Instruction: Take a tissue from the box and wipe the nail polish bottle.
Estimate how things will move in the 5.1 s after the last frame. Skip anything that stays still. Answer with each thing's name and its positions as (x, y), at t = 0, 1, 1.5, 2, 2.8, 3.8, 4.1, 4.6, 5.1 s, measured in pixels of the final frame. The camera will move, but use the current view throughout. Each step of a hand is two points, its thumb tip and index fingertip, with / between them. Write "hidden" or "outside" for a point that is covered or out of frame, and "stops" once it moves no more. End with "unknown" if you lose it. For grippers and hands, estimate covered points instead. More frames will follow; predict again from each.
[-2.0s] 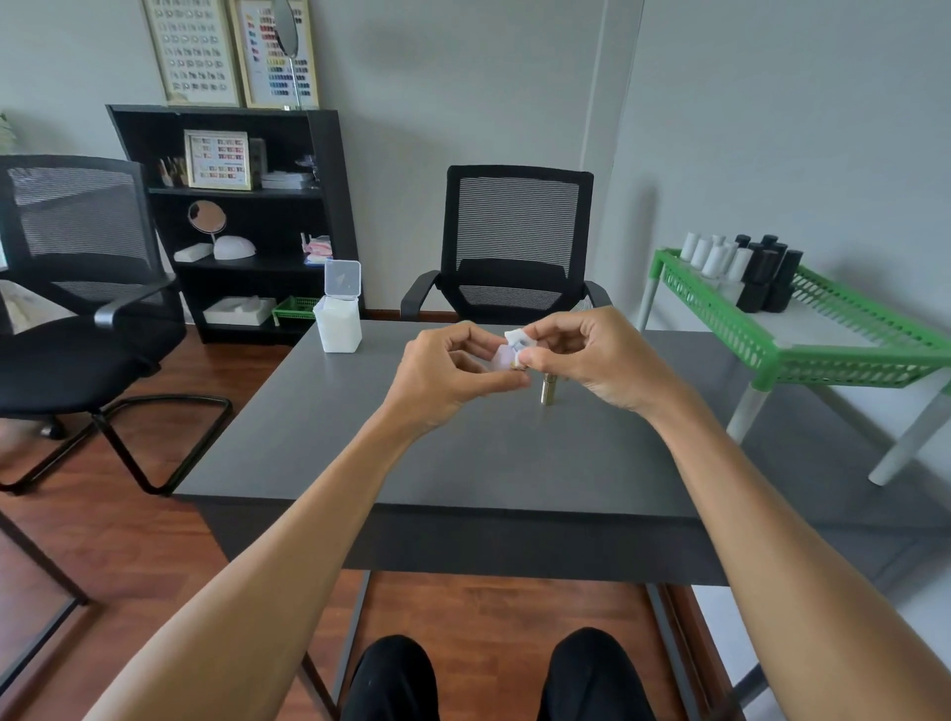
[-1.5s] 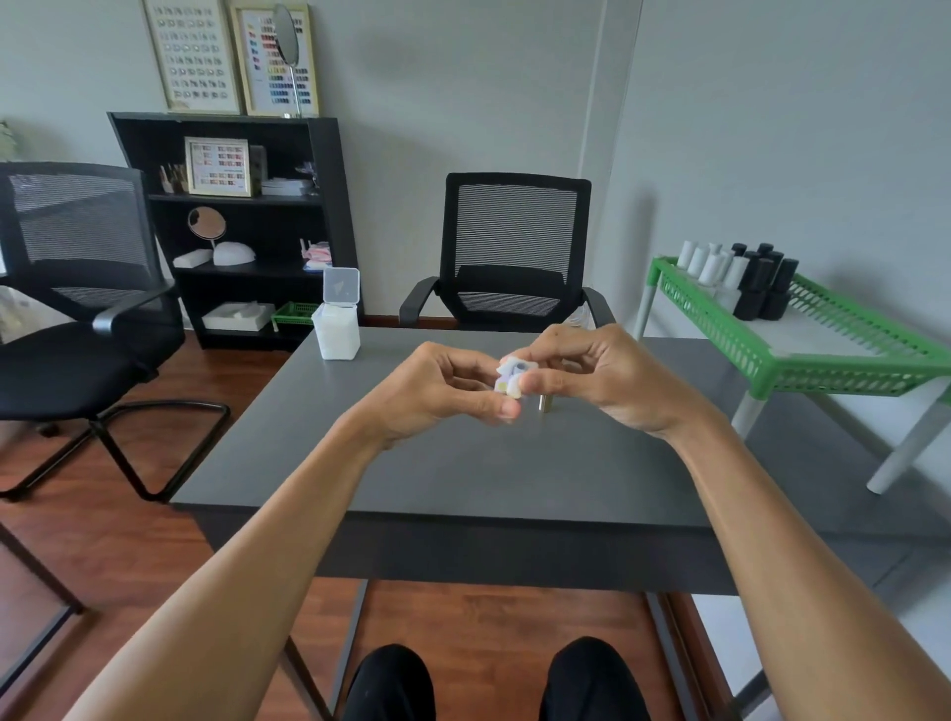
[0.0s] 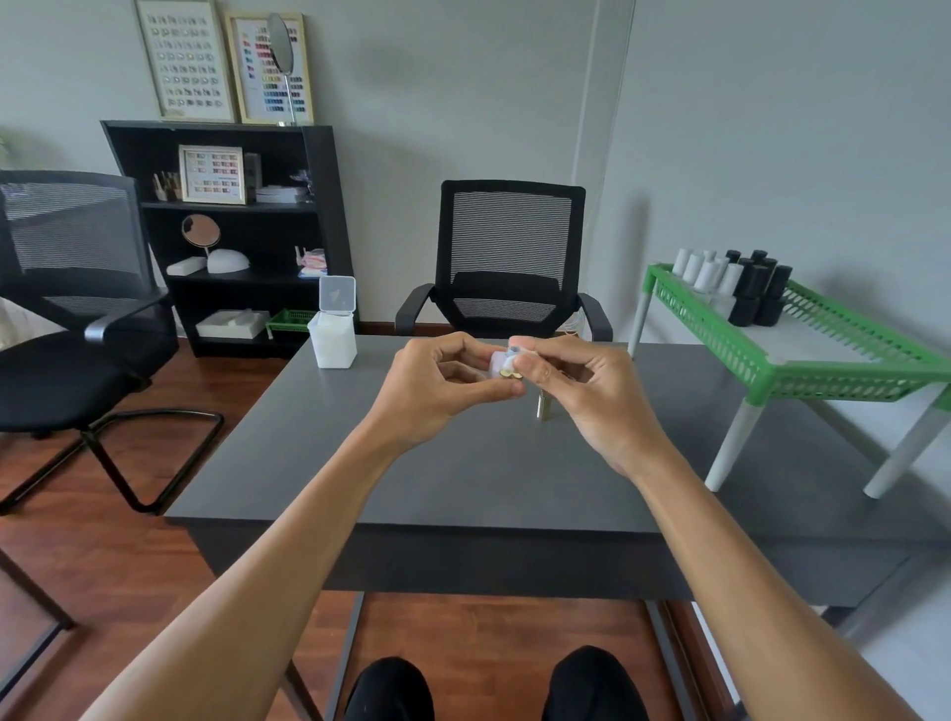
pale lilac nail polish bottle: (501, 366) (499, 379) (501, 380) (502, 382) (508, 381) (510, 382) (507, 383) stops
crumpled white tissue: (510, 358) (513, 362) (514, 373) (513, 372) (523, 366) stops
left hand: (519, 388)/(504, 365) (514, 401)/(509, 376) (525, 402)/(511, 379) (523, 402)/(511, 382) (530, 402)/(513, 381) (526, 404)/(511, 382) (525, 404)/(510, 382) (521, 407)/(508, 384) (530, 406)/(512, 381)
right hand: (523, 359)/(515, 339) (516, 376)/(503, 351) (514, 381)/(507, 362) (515, 381)/(508, 359) (521, 377)/(520, 359) (523, 377)/(525, 364) (519, 380)/(522, 366) (512, 379)/(502, 371) (510, 376)/(508, 377)

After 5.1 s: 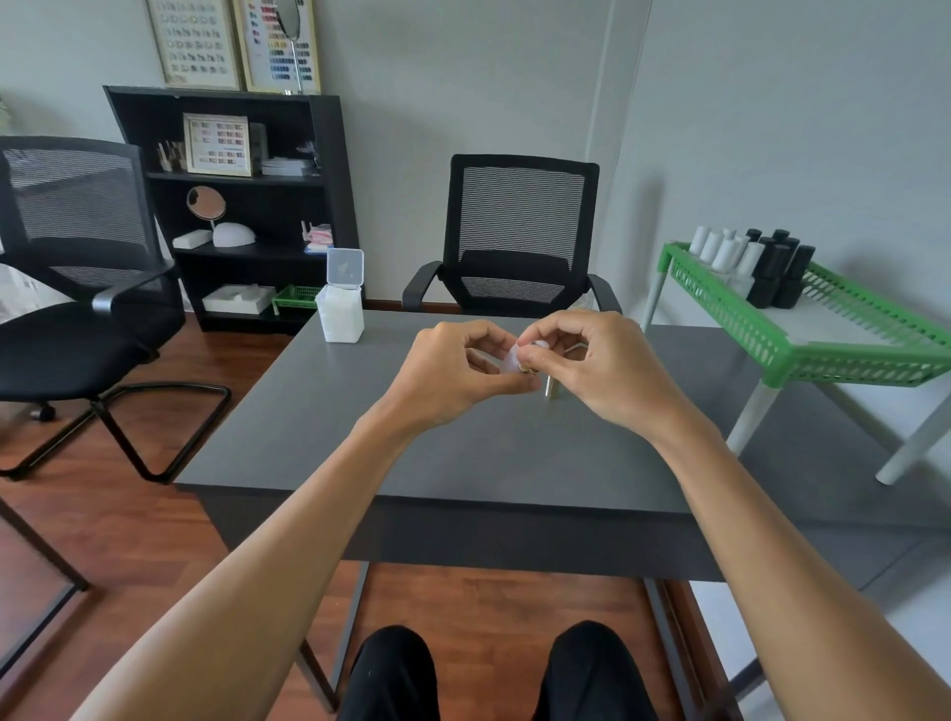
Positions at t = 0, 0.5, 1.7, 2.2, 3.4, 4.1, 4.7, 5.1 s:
pale lilac nail polish bottle: (511, 361) (516, 377) (518, 377) (514, 373) (508, 369) (513, 373) (515, 387) (523, 367)
crumpled white tissue: (535, 346) hidden (536, 363) (533, 345) (526, 350) (539, 356) (548, 363) (544, 347)
left hand: (542, 382)/(523, 357) (535, 398)/(523, 375) (525, 396)/(529, 379) (505, 363)/(522, 377) (531, 388)/(527, 380) (539, 396)/(506, 371) (538, 401)/(511, 383) (545, 377)/(518, 360)
right hand: (522, 352)/(519, 352) (522, 361)/(520, 361) (535, 364)/(531, 352) (543, 360)/(527, 334) (540, 354)/(520, 350) (539, 356)/(528, 350) (530, 361)/(533, 373) (545, 337)/(543, 350)

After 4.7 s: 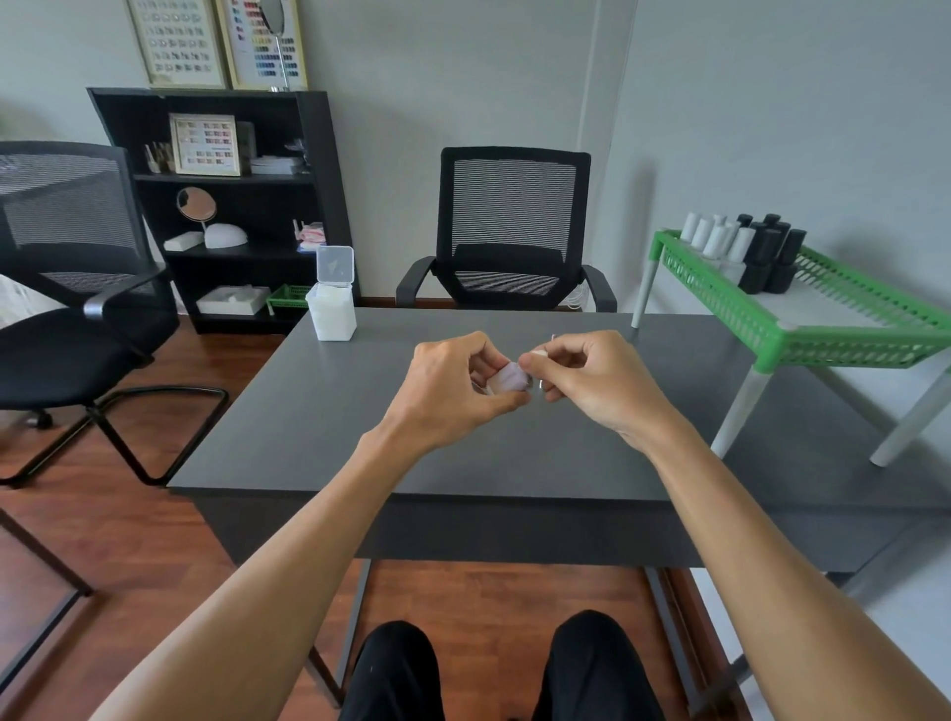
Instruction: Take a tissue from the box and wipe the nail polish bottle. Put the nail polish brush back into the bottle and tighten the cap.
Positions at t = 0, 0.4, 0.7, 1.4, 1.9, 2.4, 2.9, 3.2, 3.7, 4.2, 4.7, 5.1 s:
pale lilac nail polish bottle: (507, 381) (514, 360) (503, 349) (492, 360) (493, 369) stops
crumpled white tissue: (538, 355) (533, 339) (545, 331) (566, 341) (581, 325) (544, 341) (517, 351) stops
gold nail polish brush cap: (541, 385) (541, 385) (541, 385) (541, 385) (541, 385) (541, 385) (541, 385) (541, 385) (541, 385) (545, 368) (537, 340) (539, 325)
left hand: (530, 394)/(503, 376) (536, 369)/(509, 353) (514, 370)/(501, 346) (505, 378)/(497, 359) stops
right hand: (521, 354)/(524, 366) (535, 329)/(533, 342) (552, 331)/(542, 334) (569, 350)/(562, 340) (587, 331)/(586, 328) (554, 345)/(549, 349) (520, 353)/(523, 355) (528, 350)/(525, 351) (576, 358)/(558, 338) (539, 382)/(538, 370) (539, 345)/(535, 337) (538, 325)/(531, 322)

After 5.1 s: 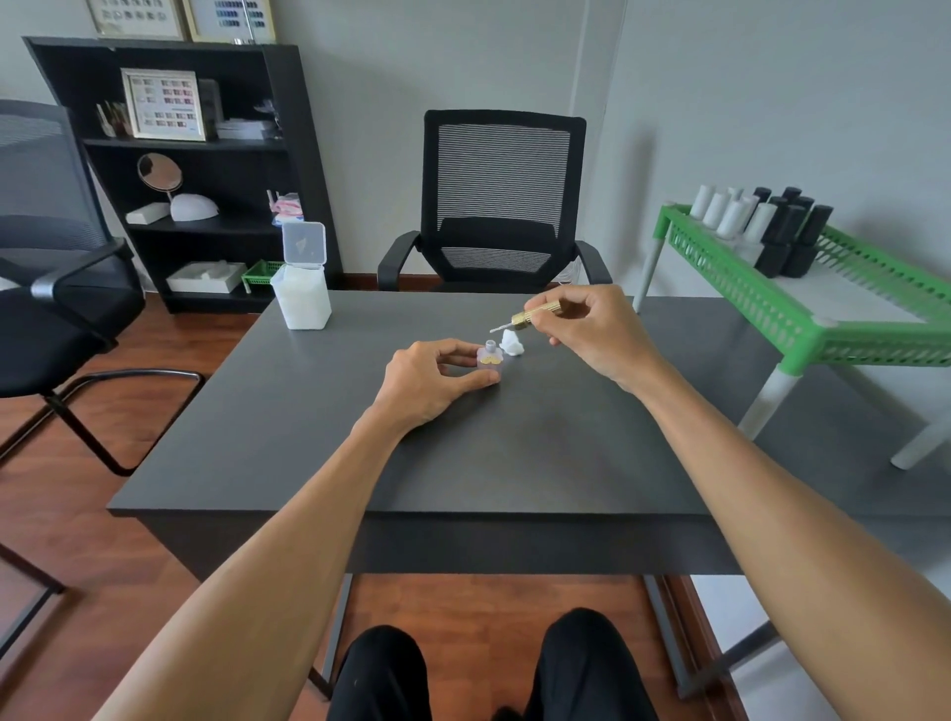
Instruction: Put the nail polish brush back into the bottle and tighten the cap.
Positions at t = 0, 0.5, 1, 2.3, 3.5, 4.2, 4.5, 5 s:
gold nail polish brush cap: (535, 314) (524, 312) (513, 316) (513, 310) (491, 329) stops
right hand: (534, 315)/(526, 311) (521, 308)/(514, 312) (511, 312)/(505, 322) (507, 303)/(513, 320) (496, 322)/(479, 306) (490, 329)/(483, 307) (492, 337)/(484, 315) (500, 333)/(482, 319)

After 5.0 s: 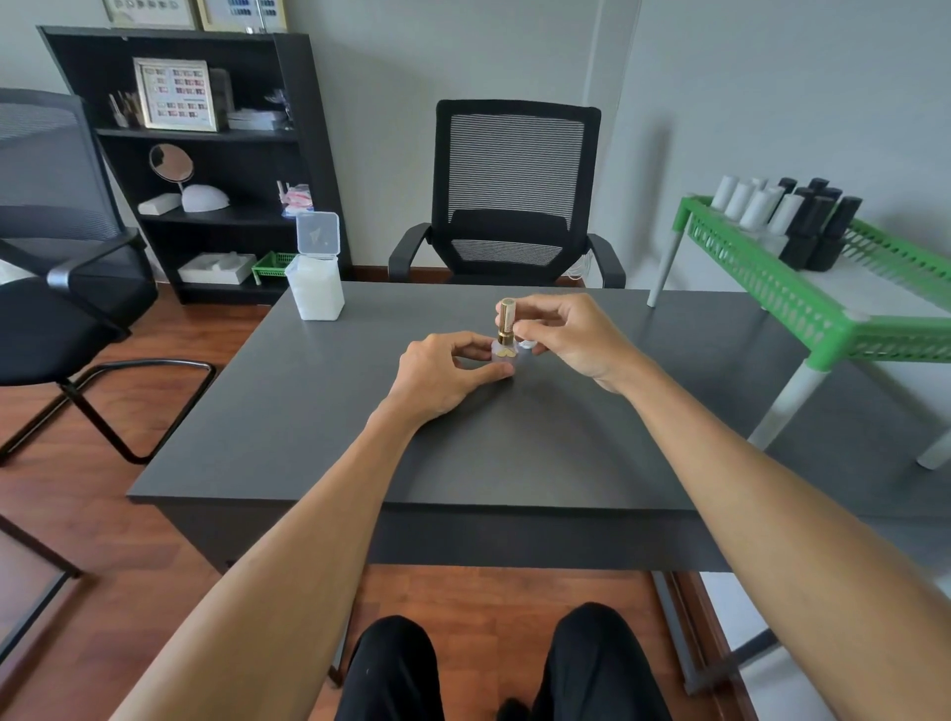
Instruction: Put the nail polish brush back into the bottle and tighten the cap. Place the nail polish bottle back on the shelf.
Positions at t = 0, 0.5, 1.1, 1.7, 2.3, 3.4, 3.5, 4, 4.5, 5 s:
pale lilac nail polish bottle: (504, 352) (504, 352) (504, 352) (505, 353) (505, 353) (507, 360) (513, 357) (633, 251) (819, 218) (772, 256)
gold nail polish brush cap: (507, 321) (507, 321) (507, 321) (508, 323) (508, 323) (512, 322) (520, 317) (665, 188) (861, 161) (793, 213)
left hand: (511, 362)/(498, 347) (511, 362)/(500, 348) (512, 359)/(503, 345) (512, 359)/(502, 344) (511, 357)/(503, 344) (518, 382)/(486, 342) (520, 381)/(485, 346) (646, 430)/(623, 383) (699, 385)/(667, 344) (708, 374)/(678, 336)
right hand: (516, 326)/(497, 311) (507, 327)/(503, 313) (508, 327)/(502, 310) (511, 323)/(496, 300) (510, 326)/(501, 315) (499, 369)/(502, 349) (507, 364)/(510, 348) (633, 257)/(637, 251) (831, 231)/(824, 215) (779, 271)/(783, 247)

